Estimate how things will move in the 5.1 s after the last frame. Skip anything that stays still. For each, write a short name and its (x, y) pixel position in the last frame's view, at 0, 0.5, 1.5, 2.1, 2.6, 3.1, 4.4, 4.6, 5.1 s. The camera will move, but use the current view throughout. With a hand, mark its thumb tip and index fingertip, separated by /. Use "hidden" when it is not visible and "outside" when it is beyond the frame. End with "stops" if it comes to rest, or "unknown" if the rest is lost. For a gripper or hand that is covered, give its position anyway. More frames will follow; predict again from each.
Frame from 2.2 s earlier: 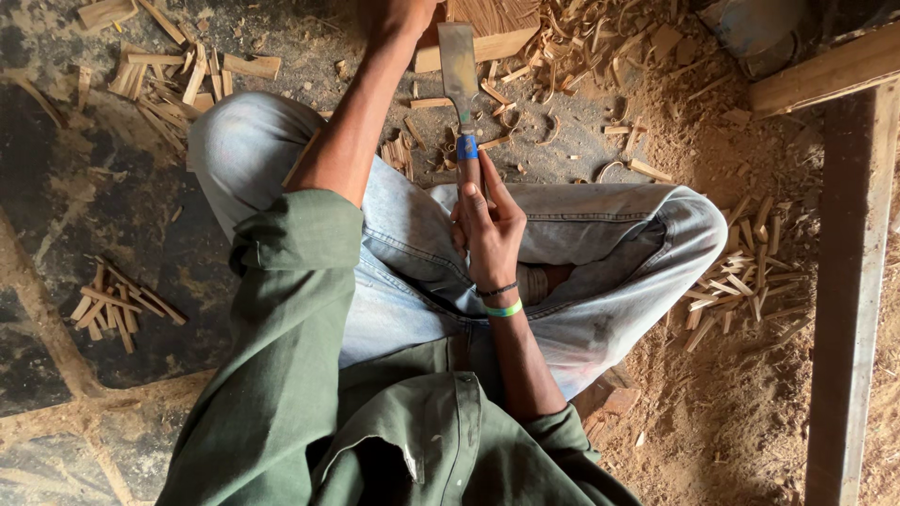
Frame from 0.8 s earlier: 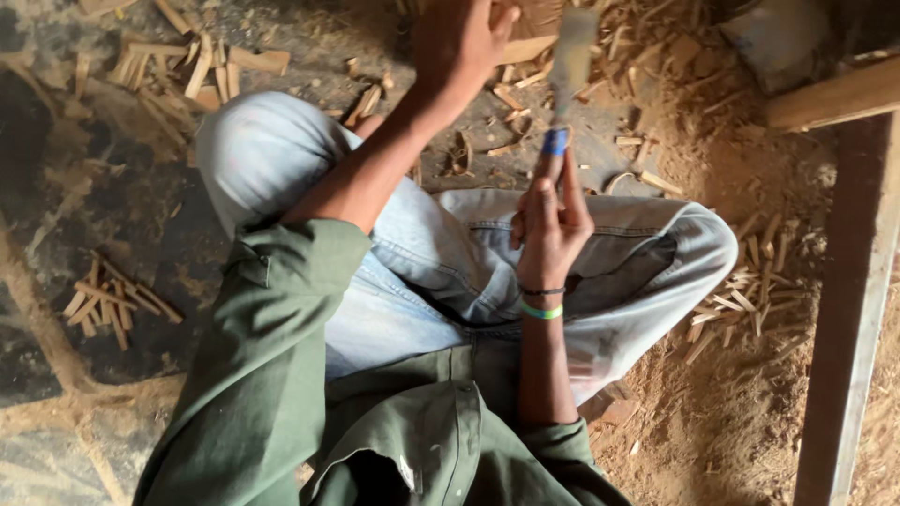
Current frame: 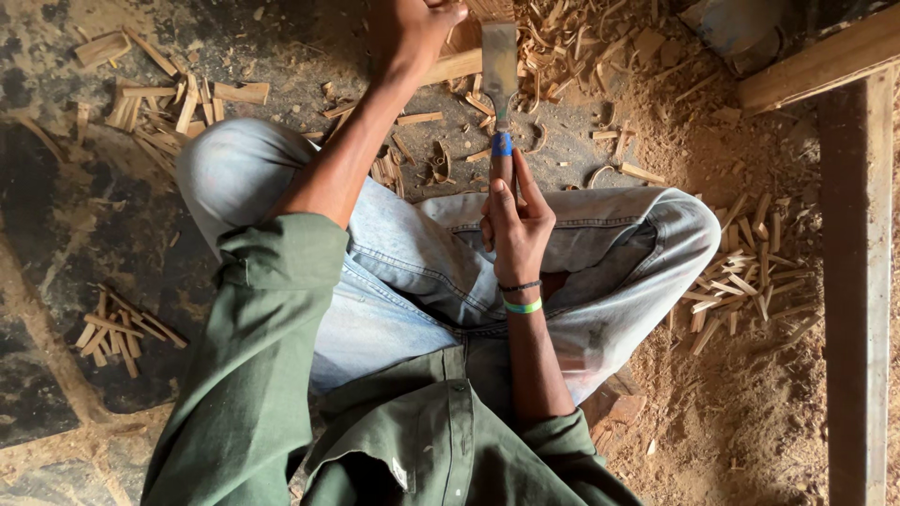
wide chisel with blue-banded wooden handle: (502, 135) (493, 137) (490, 139) (464, 145) (450, 139) (470, 120) (530, 131) (509, 138) (453, 112)
thin wooden peg: hidden hidden hidden (448, 23) hidden hidden (443, 12) outside outside
left hand: (460, 6)/outside outside/(454, 3) outside outside/(454, 14) (494, 27)/(468, 54) (538, 66)/(506, 84) (450, 4)/(439, 16) outside/(434, 2) outside
right hand: (497, 182)/(515, 148) (492, 185)/(508, 151) (490, 188)/(506, 151) (466, 191)/(482, 156) (454, 181)/(468, 149) (462, 140)/(480, 112) (527, 179)/(540, 145) (509, 185)/(522, 149) (452, 162)/(468, 126)

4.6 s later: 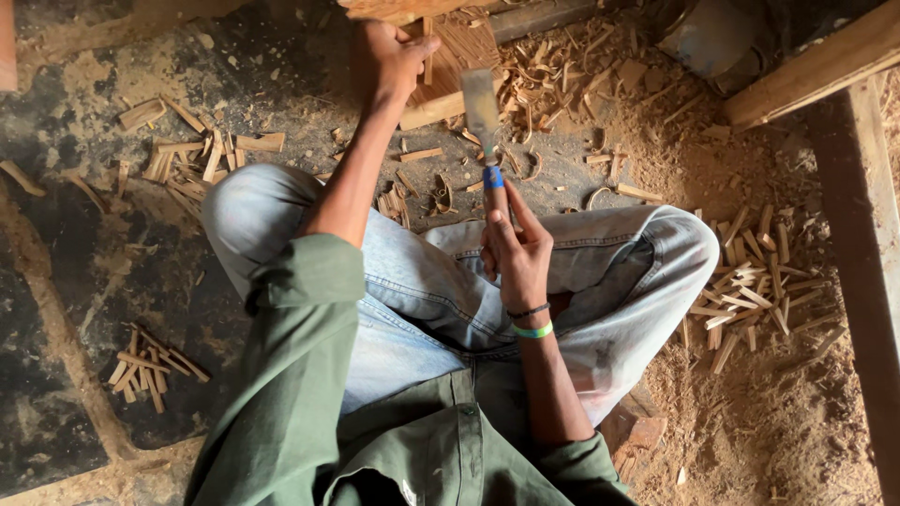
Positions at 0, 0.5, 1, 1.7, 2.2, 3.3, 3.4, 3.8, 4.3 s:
wide chisel with blue-banded wooden handle: (491, 169) (436, 148) (457, 111) (484, 164) (584, 100) (482, 136) (485, 137) (475, 174) (447, 164)
thin wooden peg: (427, 49) (401, 7) (419, 30) (451, 71) (396, 137) (403, 54) (404, 47) (409, 31) (415, 39)
left hand: (429, 36)/(418, 52) (417, 8)/(398, 26) (400, 27)/(389, 24) (443, 83)/(444, 74) (401, 152)/(396, 144) (411, 55)/(404, 62) (409, 48)/(402, 58) (411, 14)/(391, 33) (411, 30)/(366, 60)
right hand: (494, 213)/(505, 178) (437, 194)/(452, 160) (468, 155)/(481, 128) (483, 212)/(504, 178) (571, 136)/(568, 130) (495, 180)/(496, 156) (496, 180)/(498, 156) (483, 220)/(490, 186) (454, 204)/(460, 174)

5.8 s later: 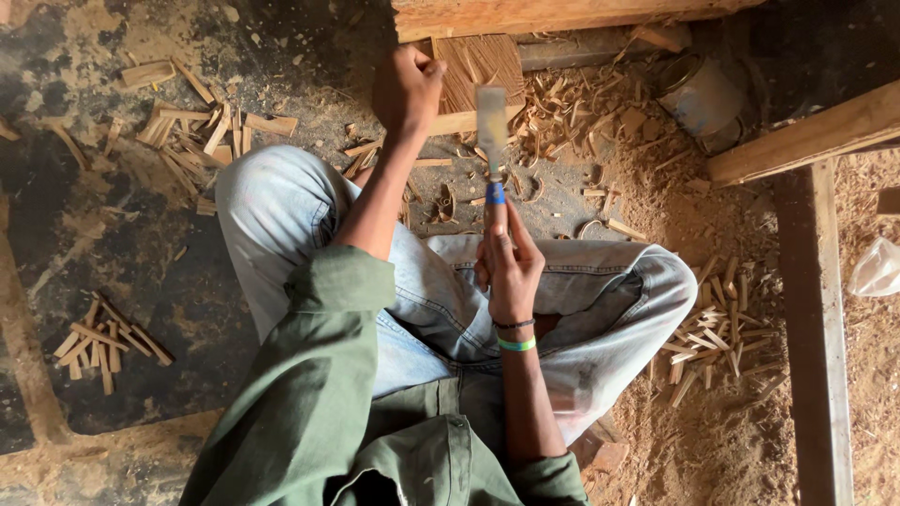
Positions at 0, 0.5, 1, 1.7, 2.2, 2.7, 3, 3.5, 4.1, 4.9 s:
wide chisel with blue-banded wooden handle: (495, 184) (462, 178) (451, 145) (515, 176) (521, 177) (466, 157) (589, 167) (462, 172) (459, 170) (469, 171)
thin wooden peg: (435, 59) (440, 57) hidden hidden hidden (456, 128) (378, 188) (341, 295) (200, 330) (101, 355)
left hand: (435, 60)/(431, 77) (435, 57)/(406, 63) (425, 51)/(414, 64) (451, 61)/(418, 42) (488, 51)/(490, 30) (449, 148)/(446, 138) (371, 214)/(371, 189) (341, 312)/(340, 258) (277, 309)/(272, 309) (117, 352)/(124, 349)
right hand: (501, 225)/(504, 196) (469, 220)/(475, 192) (454, 177)/(460, 153) (515, 216)/(527, 191) (517, 219)/(530, 194) (476, 201)/(492, 175) (565, 199)/(587, 185) (469, 215)/(487, 191) stops

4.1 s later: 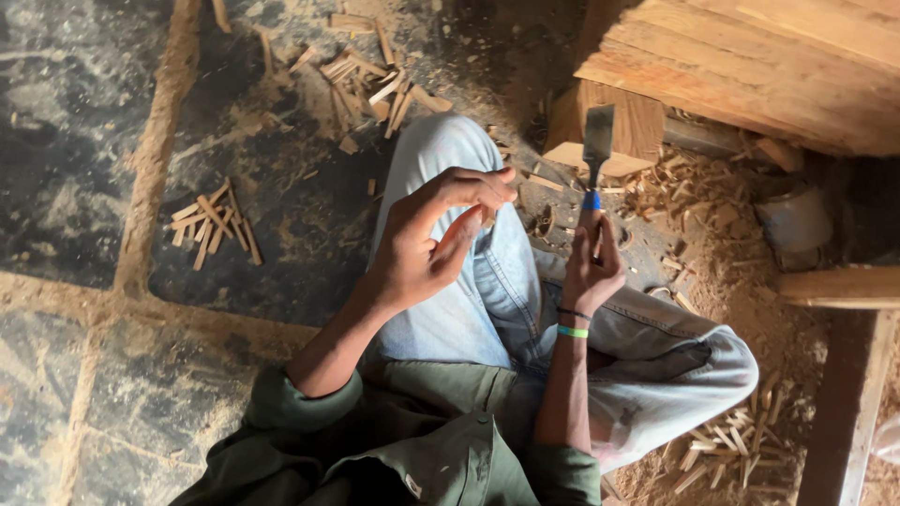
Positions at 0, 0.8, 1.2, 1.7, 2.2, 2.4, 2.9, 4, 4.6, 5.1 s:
wide chisel with blue-banded wooden handle: (592, 191) (606, 194) (610, 199) (600, 205) (614, 207) (625, 210) (612, 207) (636, 223) (600, 204) (637, 156)
thin wooden peg: (373, 209) (238, 206) hidden hidden hidden hidden hidden hidden hidden hidden
thin wooden peg: hidden hidden hidden hidden hidden hidden (858, 412) (612, 109) (608, 115) (630, 88)
left hand: (479, 210)/(493, 203) (252, 210)/(255, 211) (226, 203)/(200, 183) (684, 287)/(698, 267) (801, 404)/(808, 421) (775, 395)/(779, 399) (841, 404)/(847, 399) (623, 106)/(603, 103) (606, 122)/(563, 120) (605, 106)/(588, 95)
right hand: (583, 231)/(607, 218) (594, 230)/(614, 213) (605, 235)/(618, 220) (581, 245)/(583, 236) (590, 240)/(583, 237) (596, 245)/(586, 240) (592, 248)/(580, 245) (625, 266)/(626, 247) (592, 241)/(596, 223) (631, 187)/(624, 169)

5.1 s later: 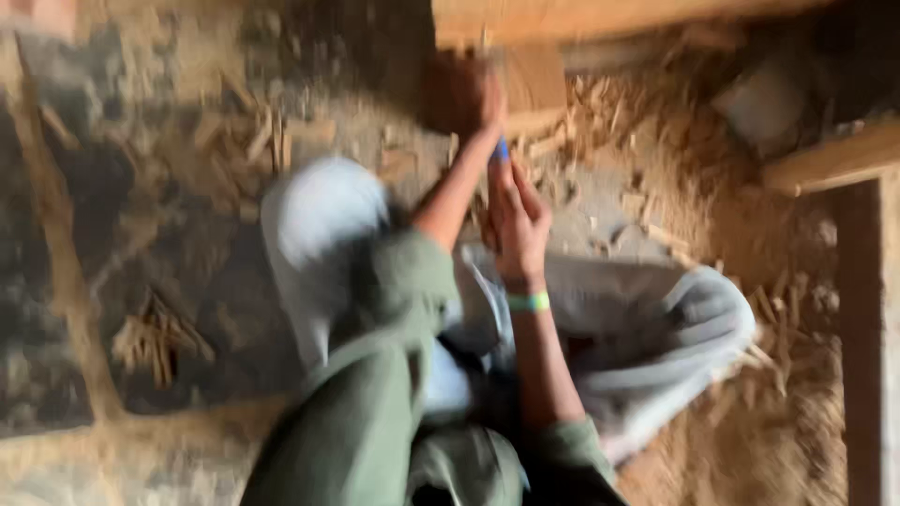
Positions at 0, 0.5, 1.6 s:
wide chisel with blue-banded wooden handle: (501, 142) (550, 206) (504, 223)
thin wooden peg: (485, 46) (486, 87) (482, 95)
left hand: (469, 76)/(447, 71) (486, 100)/(474, 100) (481, 107)/(464, 117)
right hand: (504, 180)/(497, 157) (546, 251)/(556, 217) (512, 267)/(517, 237)

